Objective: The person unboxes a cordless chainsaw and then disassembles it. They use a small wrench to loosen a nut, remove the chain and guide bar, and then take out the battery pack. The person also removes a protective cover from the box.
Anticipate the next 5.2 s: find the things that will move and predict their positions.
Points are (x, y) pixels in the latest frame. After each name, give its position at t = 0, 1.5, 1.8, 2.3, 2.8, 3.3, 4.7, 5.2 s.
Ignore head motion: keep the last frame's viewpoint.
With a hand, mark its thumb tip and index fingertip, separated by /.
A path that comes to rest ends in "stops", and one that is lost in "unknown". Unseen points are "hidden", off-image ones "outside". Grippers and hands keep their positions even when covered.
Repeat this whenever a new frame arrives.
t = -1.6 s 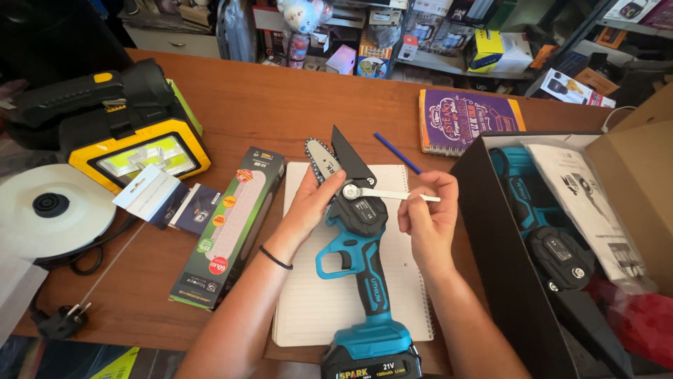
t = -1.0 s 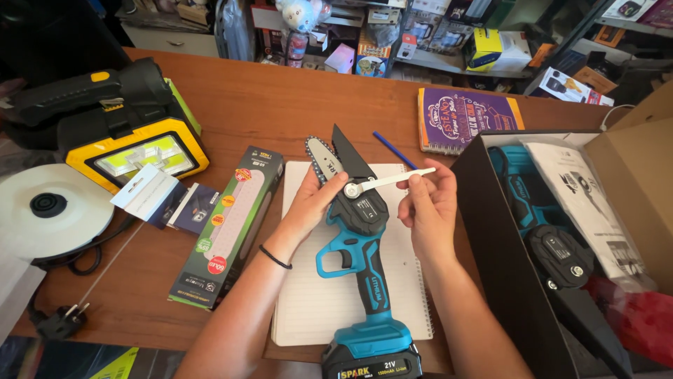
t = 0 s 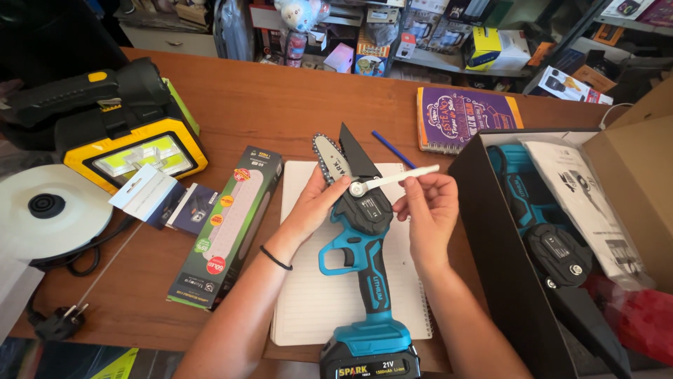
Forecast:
left hand: (345, 180)/(343, 157) (353, 188)/(345, 161) stops
right hand: (412, 179)/(421, 179) (404, 182)/(421, 182) (408, 180)/(418, 175) (400, 187)/(447, 158) (389, 191)/(405, 163) (411, 183)/(406, 160) (391, 193)/(395, 174) (376, 202)/(389, 173)

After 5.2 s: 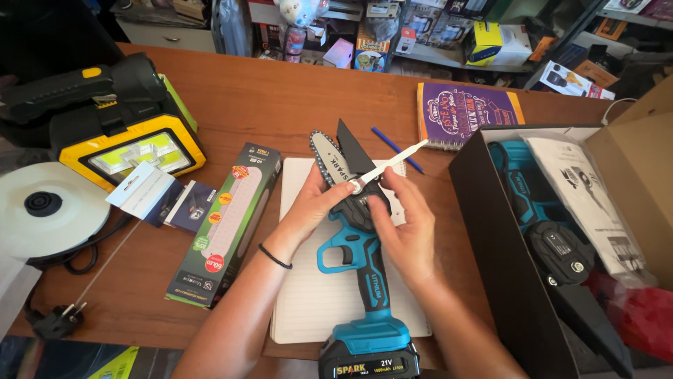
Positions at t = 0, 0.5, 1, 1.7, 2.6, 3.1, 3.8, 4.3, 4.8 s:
small flat silver wrench: (388, 163) (383, 157) (369, 149) (340, 149) (329, 157) (329, 158) (322, 160) stops
left hand: (353, 189)/(343, 157) (356, 190)/(345, 157) (358, 193)/(346, 158) (356, 191)/(345, 157) (312, 147)/(348, 142) (285, 153)/(313, 151) (306, 153)/(323, 140) (306, 152)/(323, 141) (293, 150)/(318, 149)
right hand: (373, 199)/(386, 170) (369, 206)/(387, 164) (375, 206)/(371, 168) (377, 206)/(362, 175) (377, 207)/(358, 177) (379, 208)/(358, 177) (379, 207)/(358, 178) (375, 208)/(368, 190) (375, 208)/(364, 195)

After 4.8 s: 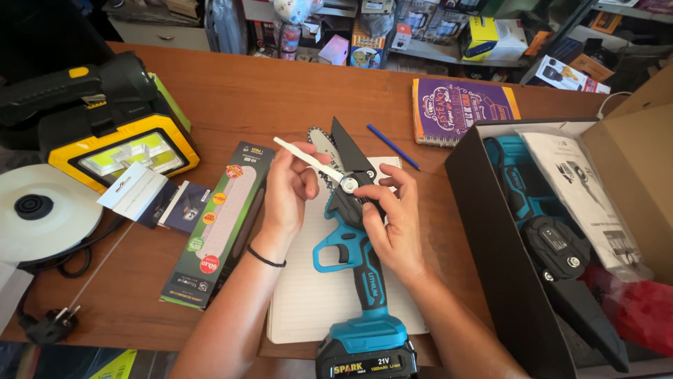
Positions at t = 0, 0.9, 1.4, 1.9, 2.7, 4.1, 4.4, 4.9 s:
small flat silver wrench: (312, 162) (310, 198) (325, 216) (356, 224) (355, 225) (392, 182) (389, 170) (384, 164)
left hand: (285, 148)/(311, 147) (291, 159)/(311, 181) (317, 170)/(323, 190) (329, 172)/(332, 169) (337, 180)/(351, 181) stops
right hand: (369, 205)/(358, 193) (368, 204)/(360, 187) (369, 205)/(359, 184) (370, 205)/(358, 180) (379, 209)/(369, 180) (395, 178)/(398, 174) (406, 174)/(402, 155) (408, 174)/(412, 166)

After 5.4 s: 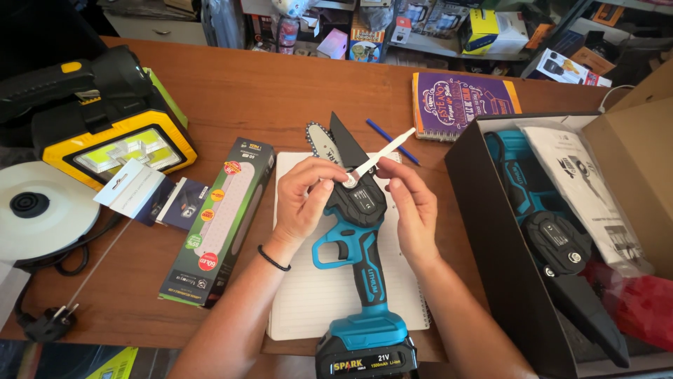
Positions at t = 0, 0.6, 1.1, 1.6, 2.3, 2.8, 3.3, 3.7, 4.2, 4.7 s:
small flat silver wrench: (381, 155) (357, 140) (348, 137) (348, 137) (318, 148) (321, 150) (311, 160) (307, 180) (309, 192) (279, 166)
left hand: (333, 177)/(348, 179) (330, 180)/(347, 185) (331, 179)/(346, 186) (336, 180)/(350, 162) (327, 177)/(344, 166) (306, 159)/(304, 139) (296, 154)/(314, 144) (296, 162)/(318, 171) (321, 176)/(326, 179) (262, 146)/(283, 155)
right hand: (395, 180)/(382, 160) (362, 204)/(357, 167) (357, 211)/(349, 182) (358, 210)/(349, 184) (355, 211)/(355, 189) (356, 211)/(356, 188) (357, 211)/(356, 188) (355, 211)/(357, 184) (357, 213)/(357, 176) (358, 211)/(365, 174)

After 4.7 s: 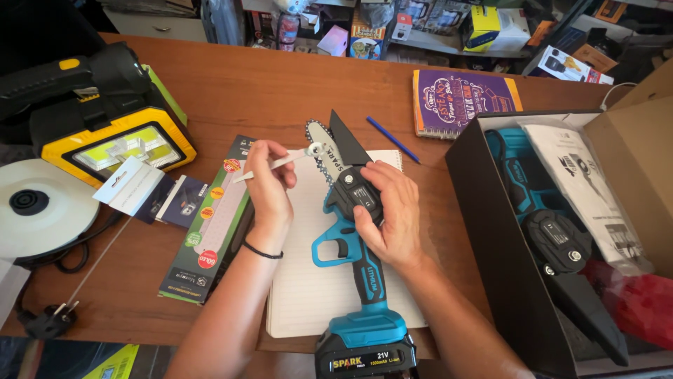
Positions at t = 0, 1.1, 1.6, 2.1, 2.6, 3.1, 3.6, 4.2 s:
left hand: (260, 143)/(282, 152) (347, 178)/(351, 166) (350, 175)/(347, 183) (357, 179)/(343, 179) (357, 166)/(339, 186) (351, 164)/(337, 184) (353, 185)/(349, 179) (355, 182)/(346, 179)

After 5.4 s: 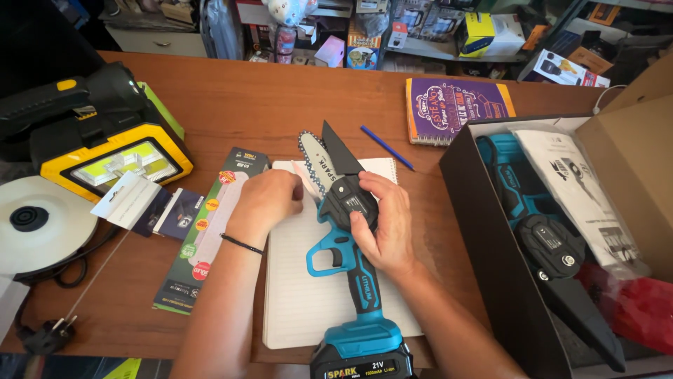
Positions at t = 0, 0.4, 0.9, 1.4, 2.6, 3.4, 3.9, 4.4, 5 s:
black plastic chainsaw side cover: (351, 204) (353, 205) (350, 206) (354, 203) (374, 182) (372, 170) stops
silver guide bar with saw chain: (319, 163) (319, 163) (322, 162) (323, 163) (323, 175) (324, 174) (320, 175) (318, 174) (319, 182)
left hand: (301, 203)/(298, 200) (311, 189)/(309, 193) (318, 168)/(314, 184) (321, 169)/(314, 184) (323, 173)/(315, 177) (325, 177)/(316, 168) (318, 170)/(309, 167) (316, 168)/(312, 147) (306, 167)/(304, 158)
right hand: (353, 213)/(362, 183) (340, 225)/(363, 183) (330, 227)/(366, 178) (338, 222)/(378, 182) (364, 199)/(375, 182) (361, 194)/(356, 187) stops

